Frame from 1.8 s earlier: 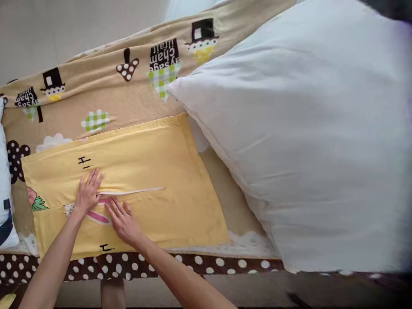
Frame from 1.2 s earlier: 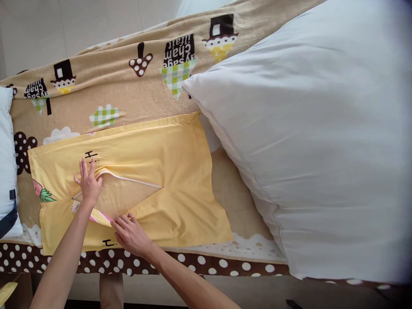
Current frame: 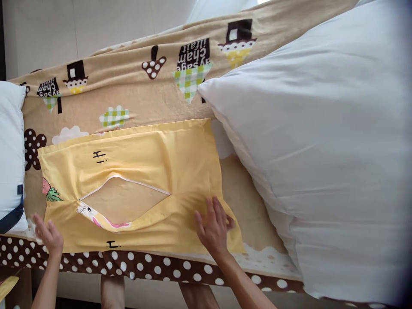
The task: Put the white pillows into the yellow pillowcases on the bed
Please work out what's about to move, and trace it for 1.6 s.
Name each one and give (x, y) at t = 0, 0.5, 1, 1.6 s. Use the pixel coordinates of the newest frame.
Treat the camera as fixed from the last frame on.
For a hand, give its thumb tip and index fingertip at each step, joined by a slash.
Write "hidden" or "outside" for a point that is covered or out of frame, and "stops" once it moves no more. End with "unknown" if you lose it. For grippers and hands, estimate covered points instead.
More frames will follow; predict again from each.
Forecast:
yellow zippered pillowcase: (136, 172) (130, 170) (125, 170) (137, 166)
left hand: (52, 220)/(35, 214) (92, 156)/(86, 144) (72, 182)/(66, 170) (120, 174)/(124, 173)
right hand: (196, 211)/(206, 195) (135, 154)/(132, 140) (174, 168)/(175, 153) (118, 226)/(110, 217)

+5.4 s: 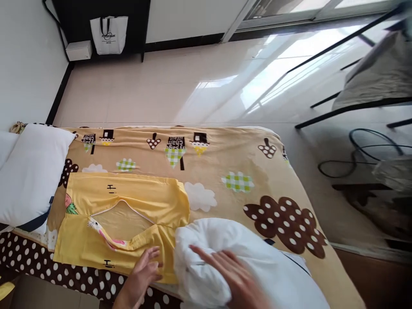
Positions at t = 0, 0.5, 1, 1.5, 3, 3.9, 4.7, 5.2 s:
yellow zippered pillowcase: (126, 196) (113, 194) (113, 195) (107, 197) hidden (111, 186) (111, 186) (107, 186)
white pillow with navy band: (254, 270) (179, 235) (172, 232) (177, 236) (170, 241) (167, 237) (176, 235) (180, 238)
left hand: (151, 257)/(155, 245) (117, 243)/(116, 233) (111, 246)/(114, 238) (101, 250)/(107, 248) unknown
right hand: (205, 268)/(187, 245) (115, 231)/(105, 219) (113, 233)/(106, 222) (110, 227)/(102, 218) (95, 228)/(89, 219) (98, 252)/(94, 232) (99, 241)/(94, 229) (96, 235)/(88, 226)

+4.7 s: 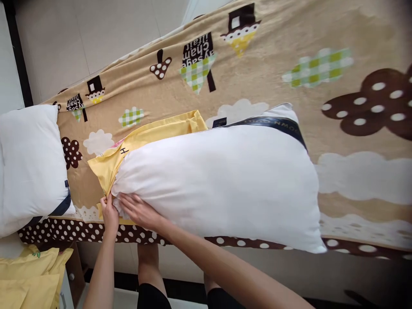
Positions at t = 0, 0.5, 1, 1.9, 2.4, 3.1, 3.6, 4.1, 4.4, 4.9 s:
yellow zippered pillowcase: (121, 154) (117, 156) (119, 156) (127, 151) (123, 149) (131, 146) (138, 145) (128, 150) (126, 154) (123, 162)
white pillow with navy band: (222, 182) (226, 181) (221, 182) (235, 184) (230, 176) (230, 176) (233, 176) (226, 166) (231, 169) (215, 175)
left hand: (111, 203)/(113, 191) (115, 210)/(112, 194) (117, 214)/(115, 197) (117, 176)/(118, 172) (116, 173)/(114, 171) (118, 171)/(118, 168) (129, 164)/(130, 165) (119, 175)/(117, 173) (122, 179)/(122, 182) (121, 216)/(113, 212)
right hand: (128, 213)/(119, 204) (124, 207)/(113, 201) (124, 217)/(119, 217) (132, 188)/(125, 184) (133, 169)/(131, 153) (131, 174)/(127, 165) (136, 179)/(134, 182) (144, 211)/(138, 187) (132, 200)/(127, 184) (136, 209)/(129, 191)

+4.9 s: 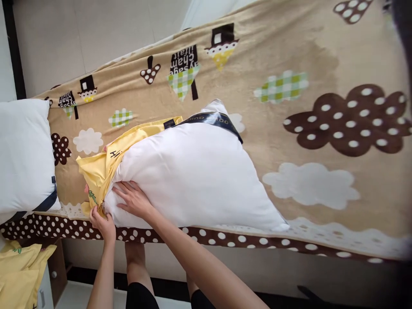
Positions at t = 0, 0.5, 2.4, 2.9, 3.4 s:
yellow zippered pillowcase: (111, 160) (109, 168) stops
left hand: (105, 211)/(98, 207) (108, 208)/(107, 208) (114, 217)/(110, 214) unknown
right hand: (119, 204)/(113, 188) (132, 228)/(113, 220) (112, 207)/(109, 211) unknown

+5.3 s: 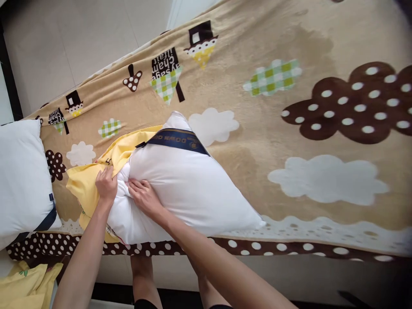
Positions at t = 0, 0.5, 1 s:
yellow zippered pillowcase: (93, 180) (105, 177) hidden
left hand: (113, 173)/(115, 168) (103, 197)/(101, 187) unknown
right hand: (132, 193)/(125, 186) (129, 187)/(121, 183) (127, 186)/(121, 183)

